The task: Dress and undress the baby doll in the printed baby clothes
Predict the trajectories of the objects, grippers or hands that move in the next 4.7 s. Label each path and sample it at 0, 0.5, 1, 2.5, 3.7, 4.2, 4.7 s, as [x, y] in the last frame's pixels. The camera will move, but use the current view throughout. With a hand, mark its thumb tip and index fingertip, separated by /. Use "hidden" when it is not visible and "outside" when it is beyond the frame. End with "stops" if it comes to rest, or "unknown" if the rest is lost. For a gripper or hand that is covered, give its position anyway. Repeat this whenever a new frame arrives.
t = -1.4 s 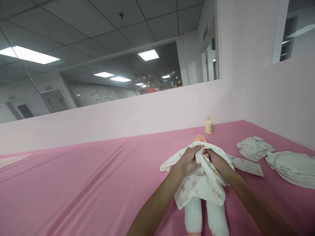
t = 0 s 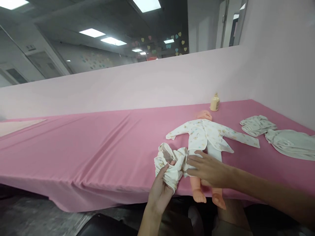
printed baby pants: [171, 165] [182, 181] [180, 186] [179, 180] [186, 164] [185, 165] [180, 166]
left hand: [170, 165]/[171, 159] [174, 173]/[176, 162] [172, 178]/[174, 167] [178, 194]/[181, 185] [179, 182]/[177, 181] [180, 189]/[181, 191] [174, 177]/[169, 177]
right hand: [199, 175]/[191, 174] [187, 152]/[177, 147] [186, 162]/[171, 162] [188, 176]/[193, 178] unknown

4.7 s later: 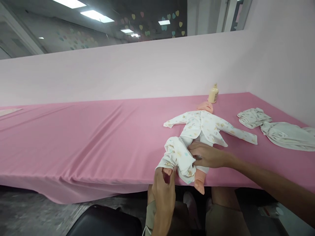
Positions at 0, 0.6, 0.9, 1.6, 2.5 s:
printed baby pants: [178, 159] [177, 158] [180, 162] [183, 170] [187, 172]
left hand: [172, 169]/[167, 170] [186, 180]/[185, 173] [153, 187]/[149, 191] [164, 182]/[163, 179] [182, 143]/[180, 151]

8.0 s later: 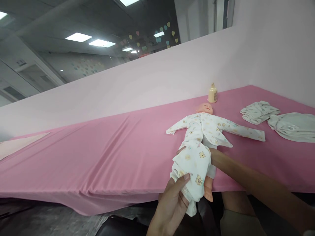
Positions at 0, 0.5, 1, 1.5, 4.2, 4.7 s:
printed baby pants: [192, 170] [191, 164] [188, 168] [184, 171] [196, 172] [196, 171]
left hand: [189, 172]/[188, 161] [185, 168]/[184, 155] [197, 167]/[192, 153] [188, 162]/[189, 158] [203, 179]/[208, 176] [204, 190]/[211, 196]

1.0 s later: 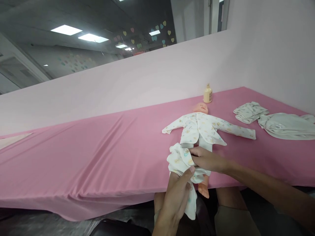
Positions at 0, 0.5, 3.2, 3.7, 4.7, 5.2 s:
printed baby pants: [185, 167] [181, 170] [193, 170] [192, 169] [193, 167] [194, 165]
left hand: [193, 165]/[188, 152] [184, 161]/[185, 157] [199, 176]/[203, 173] [200, 187]/[206, 193] [196, 188]/[200, 173] [199, 186]/[201, 172]
right hand: [184, 161]/[188, 166] [207, 181]/[192, 168] [204, 168]/[211, 172] [206, 166]/[207, 167] [208, 163]/[210, 166] [209, 162]/[207, 161]

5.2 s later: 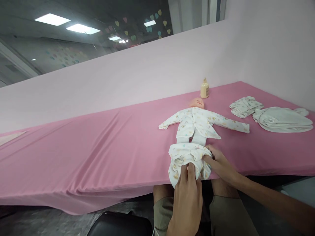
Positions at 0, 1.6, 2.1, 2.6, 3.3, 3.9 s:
printed baby pants: [189, 159] [191, 158] [195, 158] [193, 160] [196, 158] [190, 162]
left hand: [193, 179]/[195, 165] [199, 174]/[189, 159] [190, 178]/[184, 164] [183, 176]/[185, 178] [185, 157]/[187, 163] [185, 158]/[184, 164]
right hand: [203, 156]/[201, 155] [207, 162]/[204, 148] [210, 151]/[212, 150] unknown

